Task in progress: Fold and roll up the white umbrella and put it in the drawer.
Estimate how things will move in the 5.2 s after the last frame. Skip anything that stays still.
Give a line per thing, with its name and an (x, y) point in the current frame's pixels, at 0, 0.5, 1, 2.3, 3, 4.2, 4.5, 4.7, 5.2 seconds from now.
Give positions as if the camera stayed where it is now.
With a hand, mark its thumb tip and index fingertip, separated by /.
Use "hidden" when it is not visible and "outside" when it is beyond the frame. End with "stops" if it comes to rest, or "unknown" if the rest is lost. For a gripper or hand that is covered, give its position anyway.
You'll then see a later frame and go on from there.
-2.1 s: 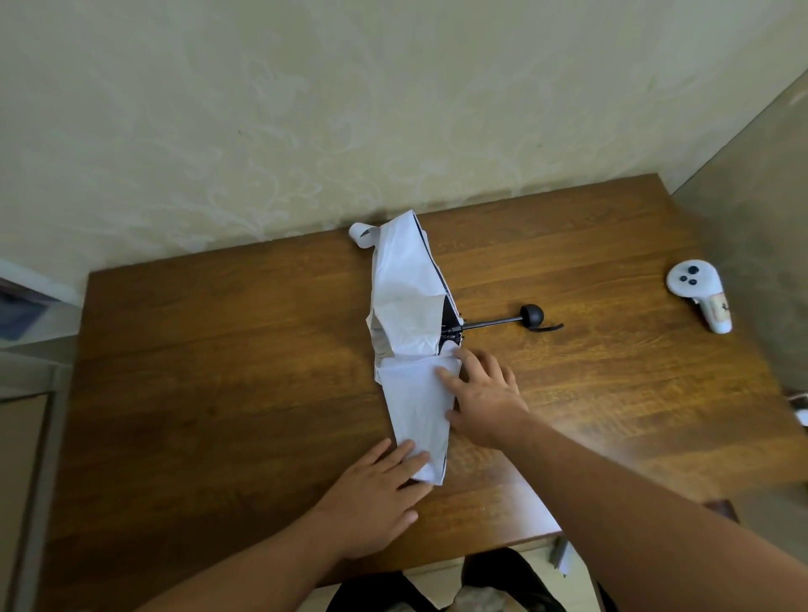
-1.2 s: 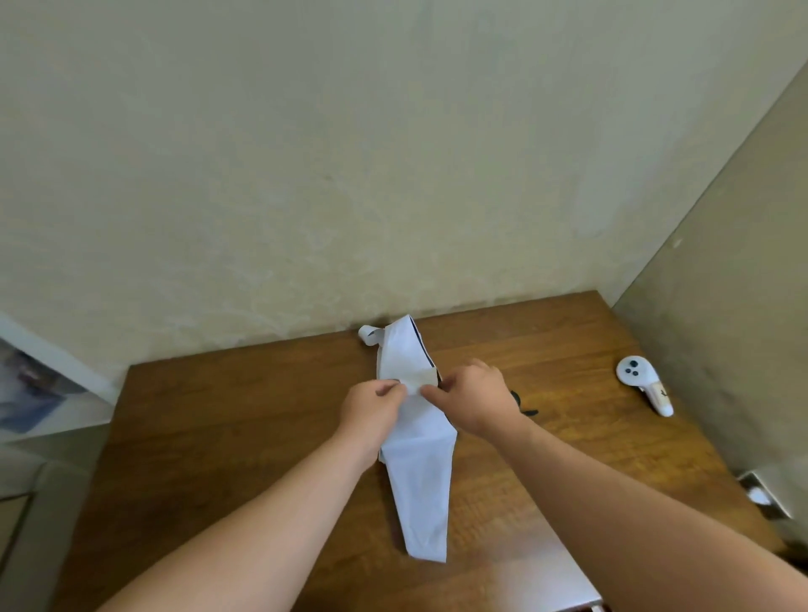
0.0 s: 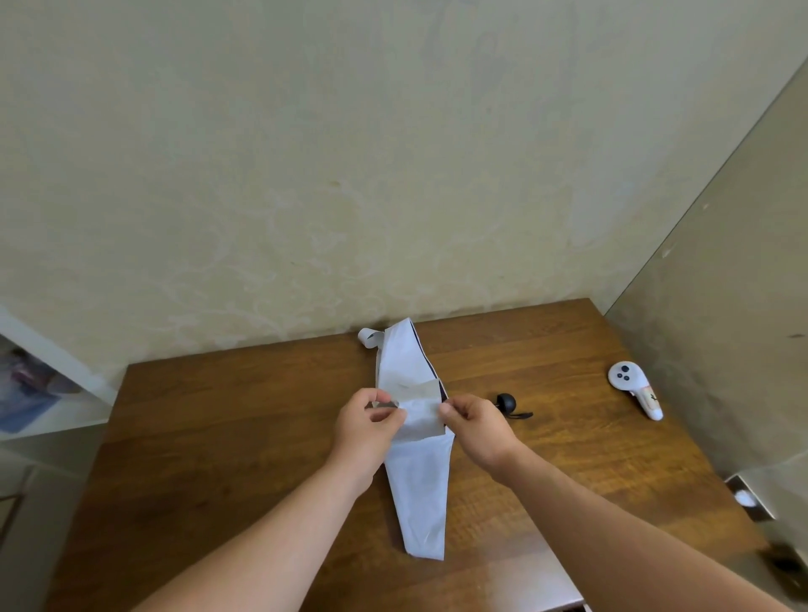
left hand: (402, 407)/(391, 395) (404, 389)/(404, 378) (401, 382)/(407, 378) (408, 400)/(408, 382) (415, 421)/(415, 398) (414, 431)/(423, 416) (415, 431)/(418, 423) (410, 426)/(416, 422) (401, 422)/(414, 410)
right hand: (439, 408)/(436, 420) (435, 419)/(440, 425) (418, 424)/(425, 373) (422, 422)/(430, 398) (420, 416)/(430, 421) (427, 436)/(414, 422) (429, 424)/(420, 432) (427, 432)/(418, 410) (435, 451)/(428, 451)

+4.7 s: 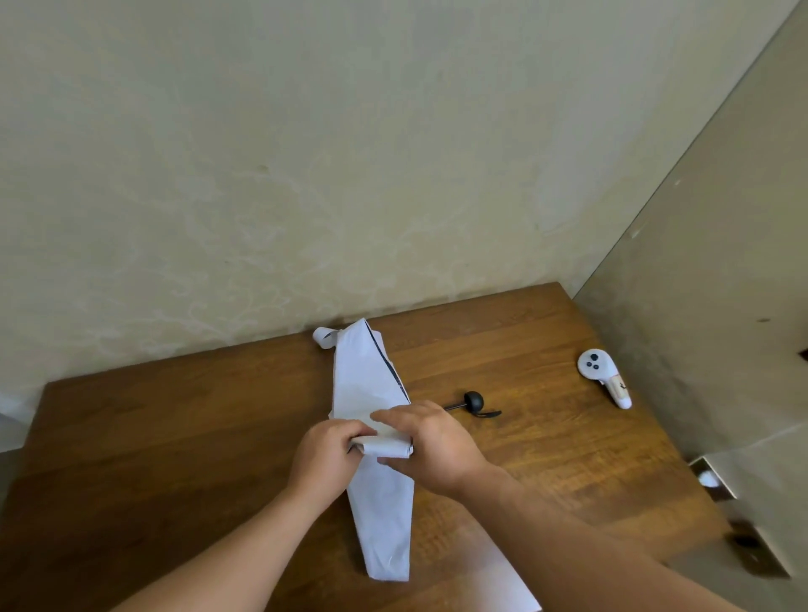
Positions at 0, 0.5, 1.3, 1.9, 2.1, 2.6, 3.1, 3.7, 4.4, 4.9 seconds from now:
white folding umbrella: (374, 429) (379, 424) (377, 427) (376, 430) (378, 433) (376, 441) (374, 442) (375, 444) (376, 441) (369, 451)
left hand: (367, 441)/(375, 434) (359, 435)/(373, 420) (348, 463)/(376, 447) (394, 513)/(401, 465) (395, 521)/(408, 469) (383, 610)/(408, 557) (388, 547)/(401, 526) (340, 427)/(338, 426) (356, 421)/(353, 392) (363, 465)/(359, 441)
right hand: (383, 451)/(373, 426) (393, 471)/(385, 471) (393, 531)/(384, 520) (402, 564)/(407, 566) (410, 493)/(404, 466) (418, 486)/(399, 446) (387, 529)/(389, 463) (390, 533)/(388, 464) (403, 445)/(405, 416) (380, 466)/(390, 464)

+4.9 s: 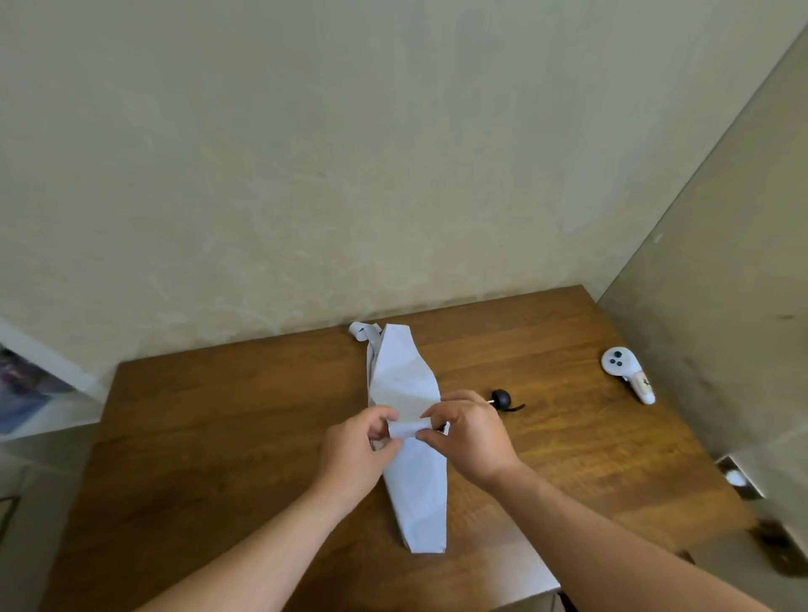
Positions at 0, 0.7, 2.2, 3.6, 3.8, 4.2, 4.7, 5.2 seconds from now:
left hand: (404, 432)/(400, 411) (397, 459)/(398, 447) (379, 466)/(398, 448) (415, 494)/(439, 450) (421, 536)/(441, 487) (416, 530)/(435, 501) (408, 566)/(425, 514) (395, 390)/(378, 343)
right hand: (418, 434)/(428, 432) (414, 461)/(411, 444) (450, 496)/(421, 473) (451, 466)/(427, 442) (433, 469)/(416, 434) (434, 480)/(415, 435) (444, 472)/(424, 439) (444, 514)/(426, 498)

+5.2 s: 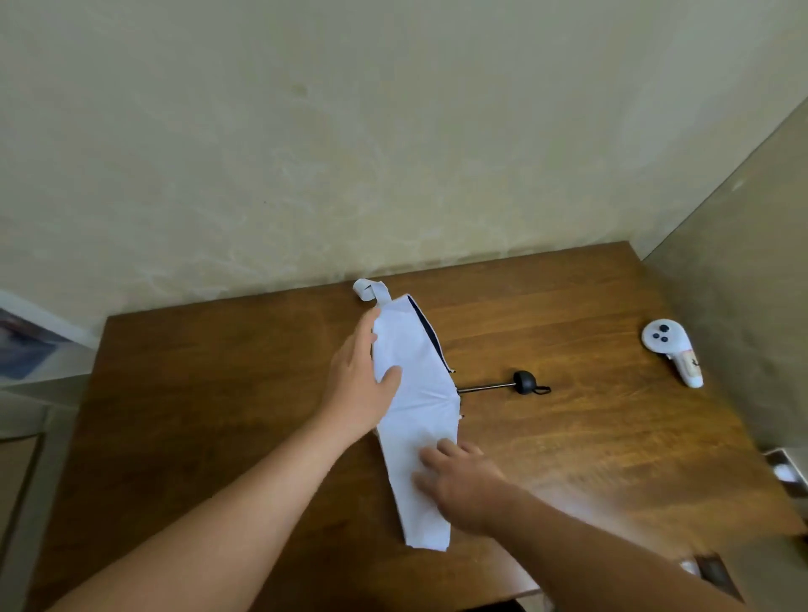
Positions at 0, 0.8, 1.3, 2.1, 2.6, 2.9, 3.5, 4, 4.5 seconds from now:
left hand: (392, 367)/(374, 311) (403, 325)/(380, 283) (393, 331)/(387, 316) (404, 374)/(407, 372) (402, 387)/(404, 387) (414, 397)/(400, 392) (410, 376)/(416, 395) (407, 376)/(400, 370) (405, 382)/(404, 364)
right hand: (445, 499)/(426, 480) (459, 560)/(425, 528) (446, 556)/(433, 535) (440, 384)/(440, 355) (438, 384)/(450, 391) (441, 384)/(449, 386) (442, 389)/(449, 390) (445, 383)/(454, 389) (437, 386)/(448, 387)

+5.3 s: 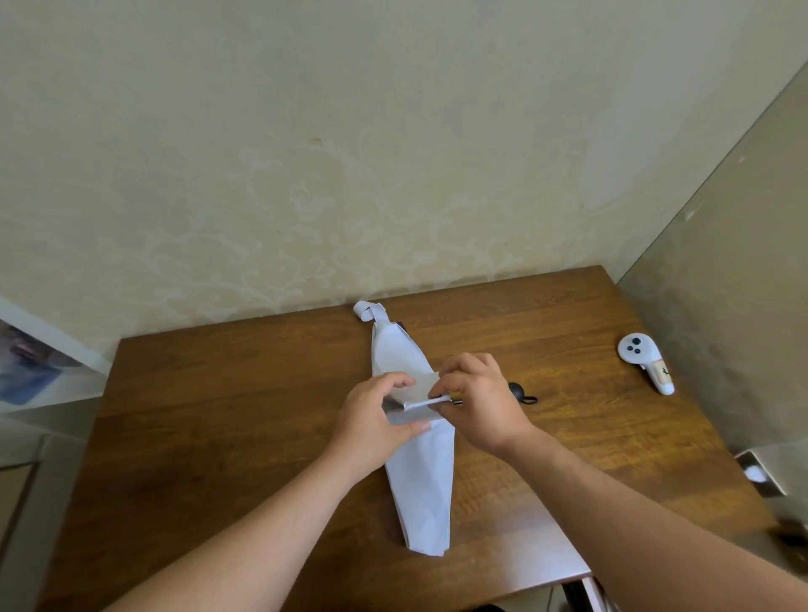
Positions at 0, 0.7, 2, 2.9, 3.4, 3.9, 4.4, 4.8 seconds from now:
left hand: (427, 417)/(417, 385) (420, 410)/(421, 405) (390, 439)/(404, 415) (414, 453)/(427, 449) (430, 469)/(450, 439) (425, 430)/(441, 419) (417, 477)/(447, 456) (436, 543)/(450, 494)
right hand: (435, 404)/(428, 397) (427, 415)/(423, 405) (438, 464)/(427, 454) (453, 548)/(440, 546) (457, 576)/(456, 557) (449, 578)/(428, 543) (455, 561)/(456, 563) (457, 565)/(462, 560)

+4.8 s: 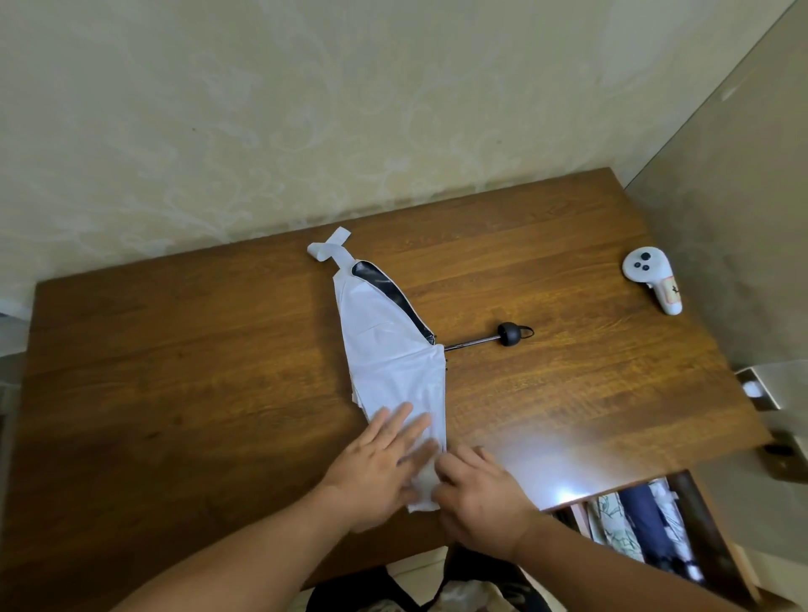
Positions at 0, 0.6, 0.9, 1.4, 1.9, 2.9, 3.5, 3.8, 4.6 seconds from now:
white folding umbrella: (396, 361) (395, 378) (396, 373) (397, 366) (396, 365) (399, 365) (393, 386) (390, 392) (388, 392)
left hand: (420, 486)/(434, 435) (426, 520)/(436, 486) (415, 436)/(404, 386) (421, 472)/(392, 381) (421, 474)/(396, 382) (386, 275)/(354, 265) (369, 351)/(364, 333) (368, 347)/(365, 336) (361, 348)/(348, 309)
right hand: (442, 508)/(448, 503) (416, 425)/(402, 382) (410, 416)/(398, 368) (421, 475)/(422, 423) (425, 453)/(418, 390) (419, 470)/(409, 405) (405, 353)/(409, 341) (378, 347)/(396, 307) (398, 341)/(406, 284)

